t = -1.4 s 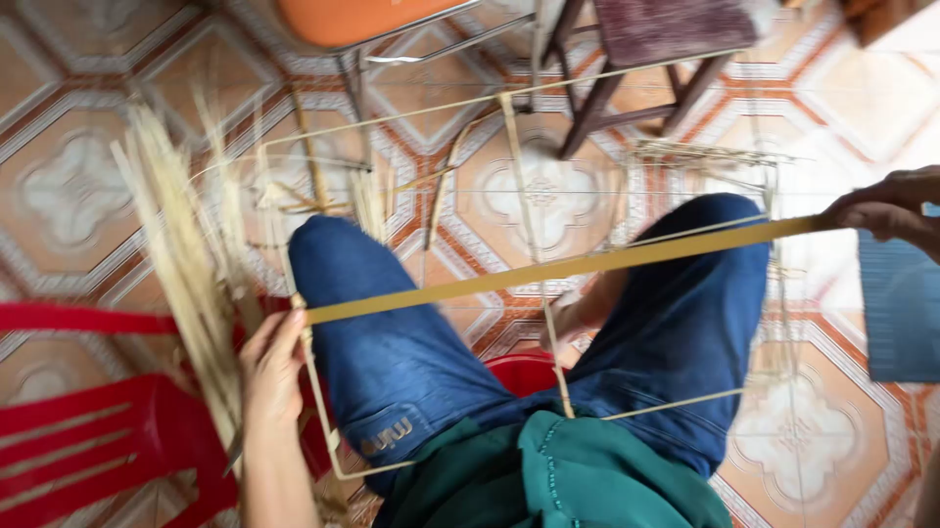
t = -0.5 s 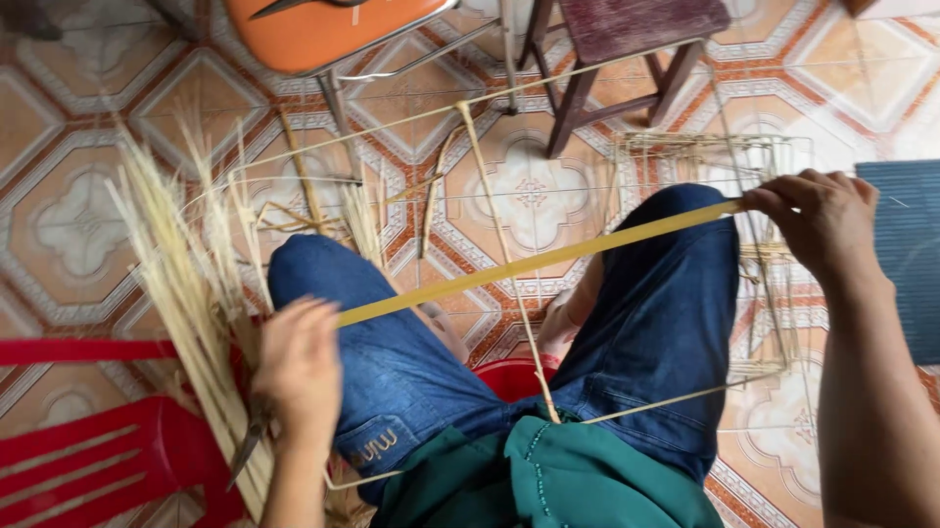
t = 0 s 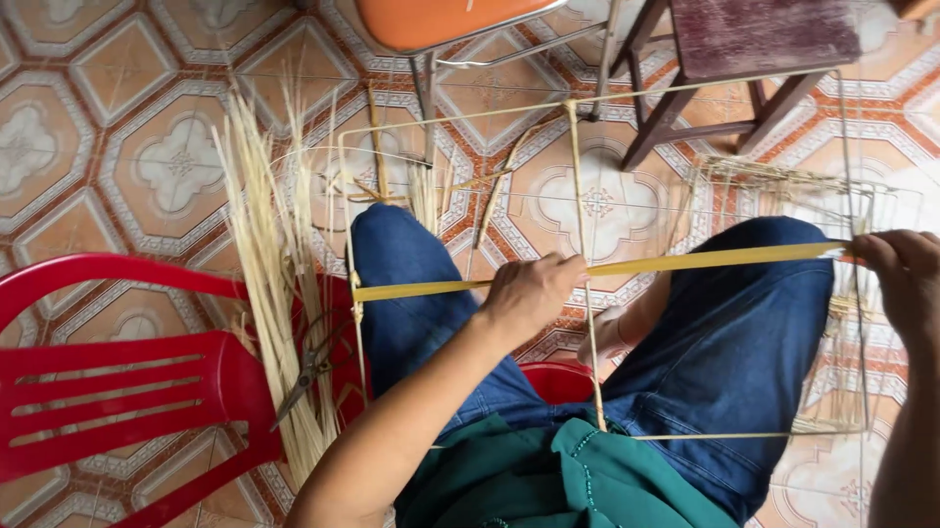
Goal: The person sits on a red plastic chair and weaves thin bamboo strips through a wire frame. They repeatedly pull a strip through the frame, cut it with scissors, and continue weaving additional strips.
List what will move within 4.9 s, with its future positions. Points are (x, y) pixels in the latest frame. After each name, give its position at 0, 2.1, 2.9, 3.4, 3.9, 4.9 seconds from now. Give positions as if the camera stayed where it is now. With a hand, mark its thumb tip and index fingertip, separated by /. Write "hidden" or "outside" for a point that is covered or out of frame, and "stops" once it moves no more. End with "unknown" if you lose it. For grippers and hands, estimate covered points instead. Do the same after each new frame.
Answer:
roll of yellow tape: (869, 249) outside (789, 383) (773, 456) outside (854, 291)
rectangular bamboo frame: (585, 268) (688, 331) (684, 373) (682, 360) (668, 335) (620, 333)
left hand: (582, 278)/(576, 276) outside (718, 408)/(704, 412) (661, 399)/(653, 379) (642, 400)/(617, 387) (622, 370)/(658, 333)
right hand: (869, 248)/(864, 254) outside (807, 472)/(829, 418) outside/(809, 501) outside (840, 353)/(815, 298)

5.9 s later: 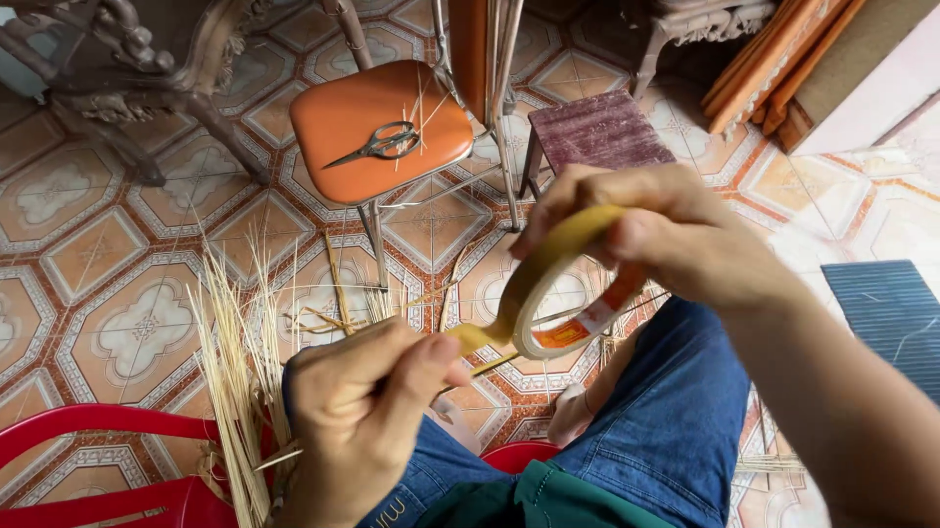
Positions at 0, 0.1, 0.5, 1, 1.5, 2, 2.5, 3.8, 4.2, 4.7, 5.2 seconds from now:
roll of yellow tape: (576, 283) (566, 283) (527, 287) (550, 287) (522, 313) (460, 323) (457, 329) (447, 332) (678, 297) (775, 319) (767, 319)
rectangular bamboo frame: (485, 367) (485, 367) (485, 367) (485, 367) (485, 367) (485, 367) (485, 367) (485, 367) (485, 367) (485, 367) (625, 255)
left hand: (445, 341)/(448, 380) (451, 319)/(459, 349) (410, 268)/(422, 297) (436, 330)/(438, 330) (407, 298)/(414, 317) (402, 308)/(411, 309) (404, 329)/(414, 328) (396, 341)/(402, 337) (389, 341)/(391, 343) (376, 342)/(379, 342) (380, 338)/(383, 337)
right hand: (632, 234)/(556, 254) (604, 229)/(541, 248) (552, 244)/(534, 262) (556, 234)/(520, 247) (549, 305)/(530, 295) (469, 336)/(471, 329) (467, 334)/(466, 331) (461, 323)/(458, 335) (693, 290)/(687, 289) (763, 317)/(767, 316) (754, 313)/(759, 315)

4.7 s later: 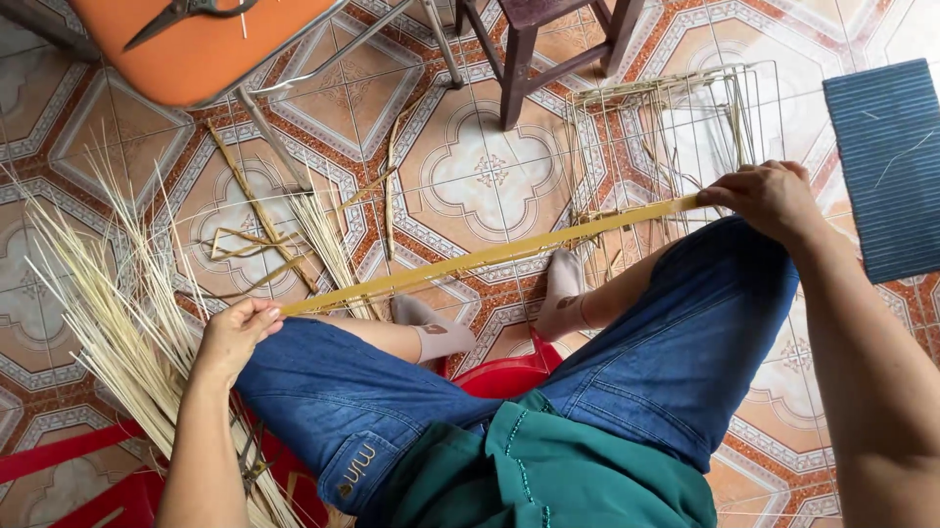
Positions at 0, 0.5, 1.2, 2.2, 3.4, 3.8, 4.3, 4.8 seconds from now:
roll of yellow tape: (723, 195) (714, 195) (668, 203) (646, 216) (500, 346) (412, 344) (429, 328) (726, 252)
rectangular bamboo frame: (492, 267) (492, 261) (492, 256) (475, 252) (520, 345) (513, 310) (486, 301) (504, 290)
left hand: (275, 311)/(280, 308) (275, 309)/(281, 305) (303, 295)/(314, 293) (560, 229)/(574, 210) (314, 430)/(340, 402) (308, 385)/(326, 379) (284, 351)/(302, 350) (284, 338)/(295, 333)
right hand: (709, 196)/(713, 192) (700, 191)/(706, 190) (657, 198)/(667, 203) (648, 202)/(648, 213) (532, 356)/(536, 363) (425, 348)/(442, 356) (456, 317)/(465, 317) (710, 255)/(719, 243)

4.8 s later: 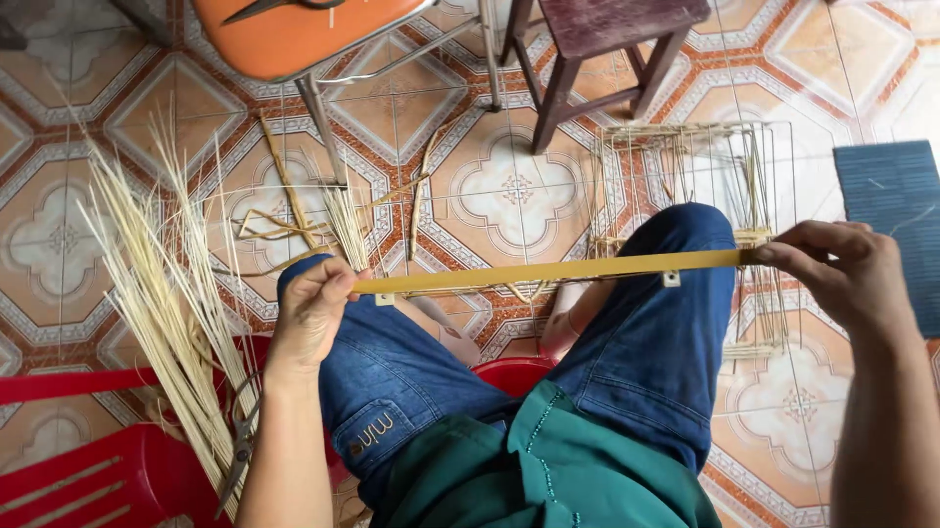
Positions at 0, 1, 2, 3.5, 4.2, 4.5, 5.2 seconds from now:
roll of yellow tape: (775, 255) (723, 259) (563, 240) (338, 302) (380, 311) (413, 255) (402, 262)
rectangular bamboo frame: (540, 283) (527, 274) (486, 272) (536, 299) (579, 261) (580, 256) (525, 257)
left hand: (347, 280)/(355, 280) (512, 265)/(515, 255) (468, 282)/(478, 289) (254, 317)/(295, 315) (305, 321)/(303, 339) (330, 262)/(335, 273) (358, 276)/(364, 282)
right hand: (761, 255)/(768, 247) (697, 262)/(705, 260) (647, 243)/(603, 252) (354, 305)/(393, 321) (400, 310)/(410, 310) (429, 264)/(421, 253) (403, 244)/(418, 254)

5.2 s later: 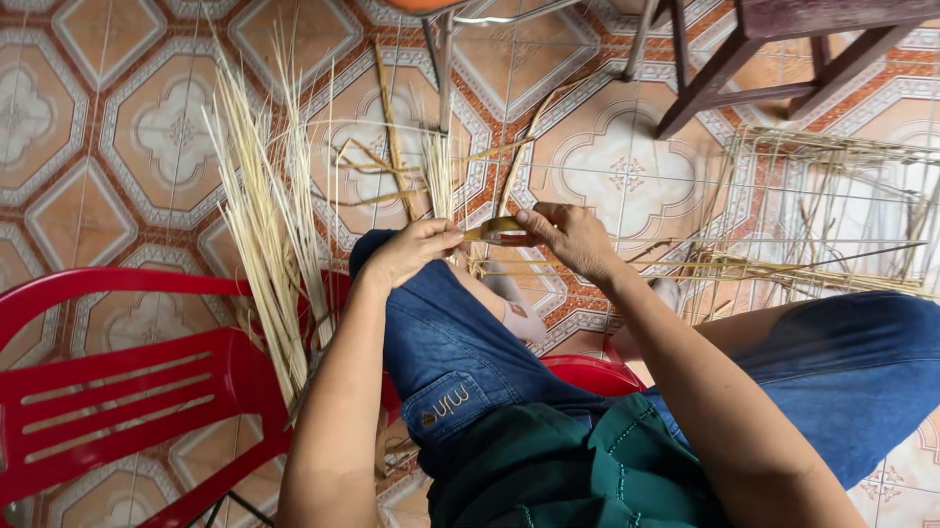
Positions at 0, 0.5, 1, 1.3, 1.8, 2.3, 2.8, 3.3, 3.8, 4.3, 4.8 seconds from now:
roll of yellow tape: (511, 232) (515, 222) (645, 220) (896, 239) outside (937, 250) outside (938, 256) outside outside outside
left hand: (460, 235)/(463, 243) (461, 236)/(468, 234) (455, 225)/(456, 228) (442, 224)/(446, 225) stops
right hand: (520, 215)/(526, 227) (521, 194)/(514, 215) (650, 211)/(652, 220) (882, 240)/(914, 246) (917, 239)/(937, 261) (910, 247)/(937, 261) (919, 250)/outside (919, 258)/outside outside (916, 251)/outside (914, 249)/(939, 270)

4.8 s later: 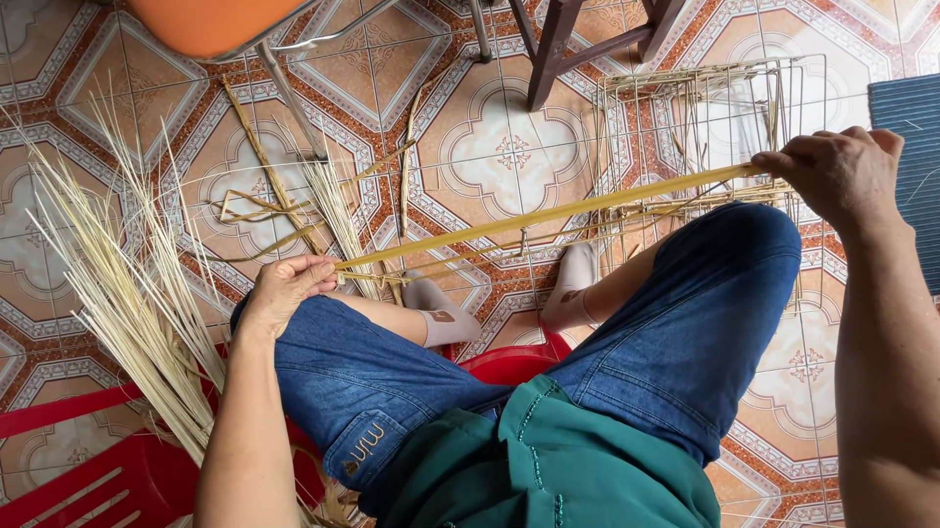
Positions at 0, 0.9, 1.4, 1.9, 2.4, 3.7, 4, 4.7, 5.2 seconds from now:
roll of yellow tape: (786, 164) (765, 173) (757, 174) (729, 192) (708, 186) (429, 373) (664, 308) (654, 308) (729, 282)
rectangular bamboo frame: (524, 241) (530, 237) (528, 235) (515, 235) (547, 240) (480, 326) (480, 322) (488, 319) (505, 299)
left hand: (329, 267)/(336, 262) (375, 255)/(374, 239) (533, 211)/(513, 226) (611, 205)/(617, 205) (646, 235)/(633, 253) (338, 376)/(340, 364) (334, 387)/(330, 379) (480, 361)/(479, 346) (479, 350)/(479, 329)
right hand: (763, 165)/(789, 177) (754, 165)/(770, 180) (745, 164)/(754, 182) (713, 183)/(723, 199) (764, 176)/(726, 177) (437, 365)/(454, 370) (673, 332)/(681, 314) (652, 350)/(659, 334) (717, 304)/(739, 293)

